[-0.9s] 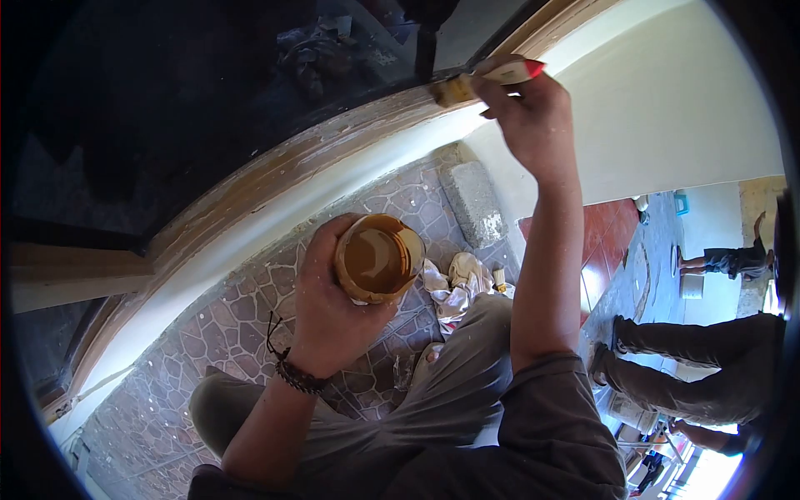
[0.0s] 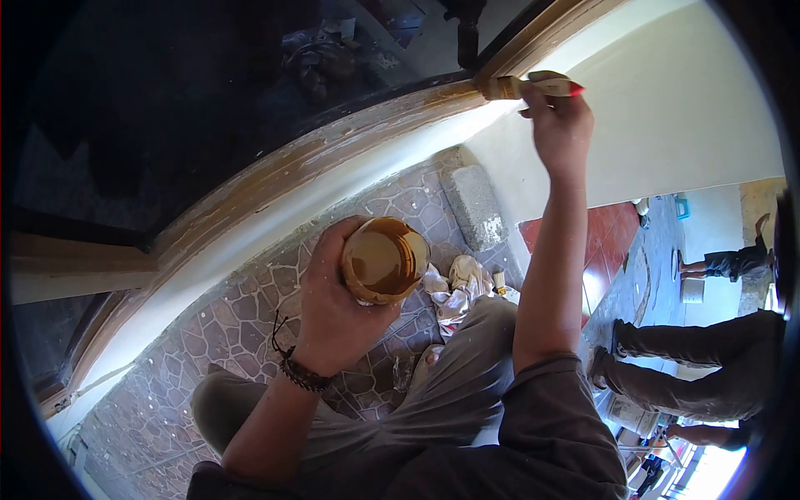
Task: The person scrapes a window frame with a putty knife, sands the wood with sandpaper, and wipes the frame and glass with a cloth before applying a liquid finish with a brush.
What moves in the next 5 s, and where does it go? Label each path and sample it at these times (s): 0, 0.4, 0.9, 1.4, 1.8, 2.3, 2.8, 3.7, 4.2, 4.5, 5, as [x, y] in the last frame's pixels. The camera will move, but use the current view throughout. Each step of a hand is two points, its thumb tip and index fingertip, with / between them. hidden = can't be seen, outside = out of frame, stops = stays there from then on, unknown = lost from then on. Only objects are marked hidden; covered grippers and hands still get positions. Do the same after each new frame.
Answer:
paintbrush with red-tipped wooden handle: [531, 87] [486, 91] [576, 105] [480, 220] [422, 246] [445, 245] [432, 266] [434, 251] [453, 217] [463, 182] [543, 124]
plastic cup of brown wood finish: [382, 261] [383, 263] [374, 254] [365, 238] [364, 244] [371, 240] [369, 234] [372, 233] [367, 228] [365, 231] [377, 245]
left hand: [399, 291]/[369, 224] [398, 291]/[369, 226] [399, 284]/[364, 218] [384, 266]/[345, 206] [395, 264]/[348, 208] [388, 269]/[349, 205] [394, 278]/[361, 208] [381, 270]/[344, 206] [381, 258]/[343, 203] [387, 264]/[347, 203] [401, 280]/[363, 216]
right hand: [527, 86]/[528, 78] [485, 88]/[483, 79] [581, 101]/[580, 90] [498, 227]/[498, 179] [407, 259]/[406, 239] [434, 254]/[438, 236] [415, 265]/[407, 253] [402, 265]/[435, 249] [460, 215]/[475, 193] [498, 178]/[482, 158] [553, 123]/[547, 112]

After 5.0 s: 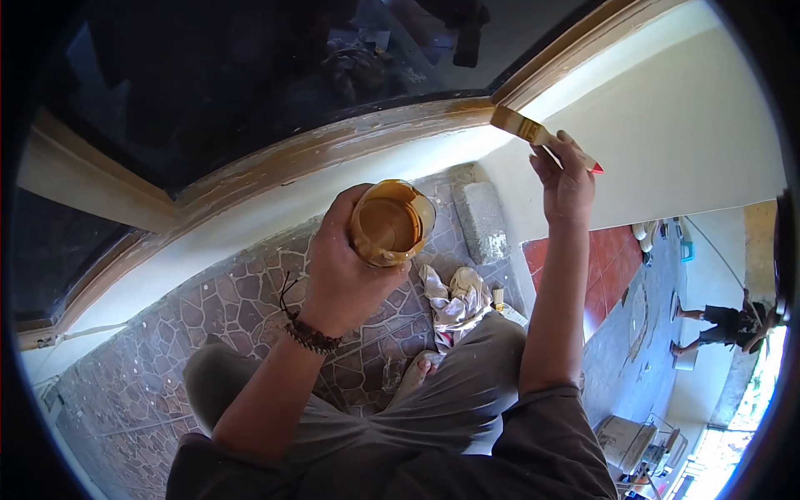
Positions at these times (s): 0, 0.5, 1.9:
paintbrush with red-tipped wooden handle: [550, 141] [500, 112] [522, 120]
right hand: [559, 140]/[555, 131] [498, 105]/[507, 103] [520, 123]/[526, 116]

